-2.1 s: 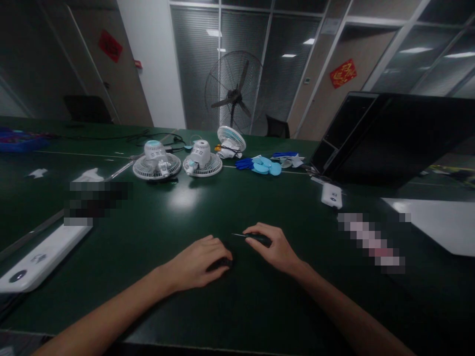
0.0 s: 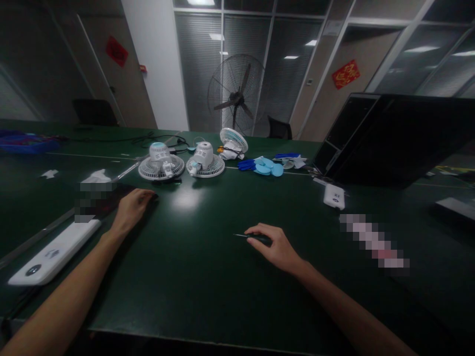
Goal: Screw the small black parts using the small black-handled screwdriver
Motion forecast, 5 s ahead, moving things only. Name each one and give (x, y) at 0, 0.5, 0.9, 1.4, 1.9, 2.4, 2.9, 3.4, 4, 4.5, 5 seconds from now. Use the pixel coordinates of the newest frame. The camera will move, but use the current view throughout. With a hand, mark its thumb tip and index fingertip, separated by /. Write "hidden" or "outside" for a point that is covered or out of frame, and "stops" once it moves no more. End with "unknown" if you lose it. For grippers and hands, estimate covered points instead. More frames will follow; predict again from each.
small black part: hidden hidden hidden hidden hidden hidden (154, 200) (154, 201) (216, 232) (223, 243) (222, 242)
left hand: (153, 197)/(155, 195) (153, 196)/(154, 194) (150, 195)/(153, 192) (151, 195)/(153, 192) (154, 196)/(153, 193) (155, 199)/(154, 197) (153, 200)/(153, 198) (153, 201)/(153, 199) (216, 235)/(218, 231) (229, 249)/(231, 244) (231, 250)/(232, 246)

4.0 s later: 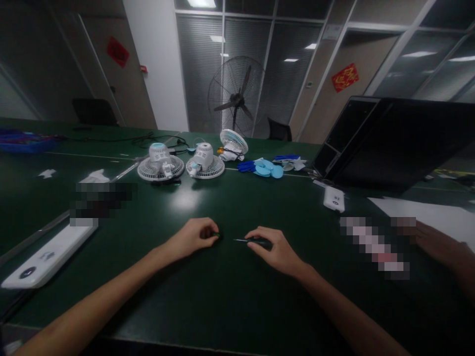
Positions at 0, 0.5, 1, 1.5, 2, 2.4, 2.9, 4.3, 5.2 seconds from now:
small black part: (215, 234) (222, 245) (221, 245) (222, 246) (175, 205) (161, 198) (161, 199) hidden hidden
small black part: hidden hidden hidden hidden hidden hidden hidden (161, 199) (225, 246)
left hand: (215, 237)/(216, 233) (228, 251)/(230, 246) (230, 252)/(231, 249) (228, 254)/(231, 249) (175, 208)/(178, 204) (162, 203)/(160, 196) (155, 201)/(152, 201) (163, 199)/(161, 196) (231, 252)/(235, 248)

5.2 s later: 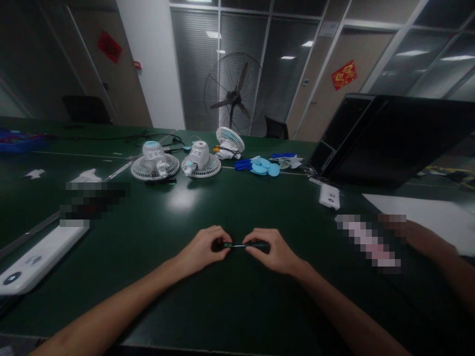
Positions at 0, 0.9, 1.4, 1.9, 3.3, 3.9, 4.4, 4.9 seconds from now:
small black part: (220, 245) (219, 245) (191, 224) (150, 198) (152, 198) hidden hidden hidden
small black part: hidden hidden hidden hidden hidden (152, 199) (154, 200) (214, 241)
left hand: (227, 251)/(231, 247) (228, 252)/(231, 248) (186, 229)/(193, 225) (152, 204)/(151, 197) (149, 197)/(148, 192) (154, 200)/(153, 196) (156, 201)/(155, 198) (219, 246)/(223, 242)

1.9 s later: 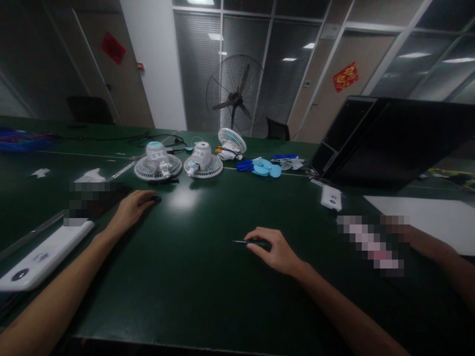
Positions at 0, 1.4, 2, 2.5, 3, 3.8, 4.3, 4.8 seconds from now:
small black part: hidden hidden (156, 199) (157, 200) (217, 241) (220, 244) stops
left hand: (156, 203)/(155, 197) (154, 196)/(152, 192) (158, 199)/(157, 196) (160, 201)/(159, 198) (223, 246)/(226, 242) (230, 251)/(232, 247) stops
right hand: (251, 246)/(246, 242) (250, 247)/(246, 242) (250, 247)/(245, 242) (250, 247)/(245, 243) (249, 250)/(244, 244) (245, 248)/(241, 243) (243, 254)/(239, 249) (248, 251)/(245, 249)

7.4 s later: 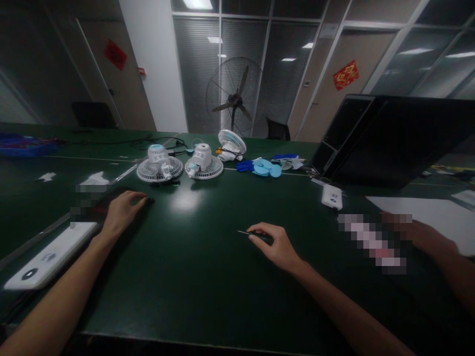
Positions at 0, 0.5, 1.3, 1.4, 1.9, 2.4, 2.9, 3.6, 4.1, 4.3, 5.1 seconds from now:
small black-handled screwdriver: (256, 234) (256, 235) (255, 236) (254, 236) (251, 241) (250, 245) (248, 243) (251, 241) (259, 229) stops
small black part: hidden hidden (152, 200) (157, 201) (218, 241) (219, 244) (220, 244) (219, 244) (211, 230) (164, 205) (147, 204)
left hand: (146, 201)/(145, 197) (149, 201)/(148, 199) (155, 202)/(155, 202) (160, 203)/(159, 202) (225, 245)/(229, 240) (227, 249)/(232, 245) (228, 250)/(231, 247) (224, 249)/(228, 244) (208, 236)/(215, 230) (168, 210)/(170, 204) (139, 203)/(137, 200)
right hand: (252, 237)/(248, 233) (251, 237)/(248, 233) (251, 238)/(247, 235) (251, 239)/(247, 236) (249, 245)/(245, 242) (247, 249)/(243, 246) (245, 248)/(241, 244) (248, 245)/(243, 242) (256, 231)/(252, 226) stops

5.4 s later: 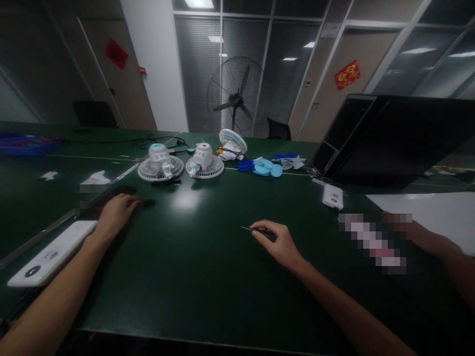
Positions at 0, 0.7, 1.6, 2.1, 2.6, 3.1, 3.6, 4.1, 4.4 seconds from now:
small black-handled screwdriver: (259, 230) (258, 231) (258, 231) (258, 232) (256, 233) (256, 242) (254, 245) (246, 245) (257, 239)
small black part: hidden hidden (151, 202) (152, 202) (178, 209) (224, 244) (225, 246) stops
left hand: (139, 202)/(138, 201) (151, 201)/(148, 197) (150, 202)/(149, 201) (153, 203)/(150, 202) (180, 212)/(182, 211) (233, 250)/(236, 246) stops
right hand: (255, 234)/(251, 229) (255, 234)/(251, 229) (254, 234)/(250, 229) (254, 234)/(250, 229) (253, 236)/(249, 232) (253, 245)/(248, 242) (251, 248)/(247, 246) (244, 248)/(239, 244) (253, 242)/(248, 239)

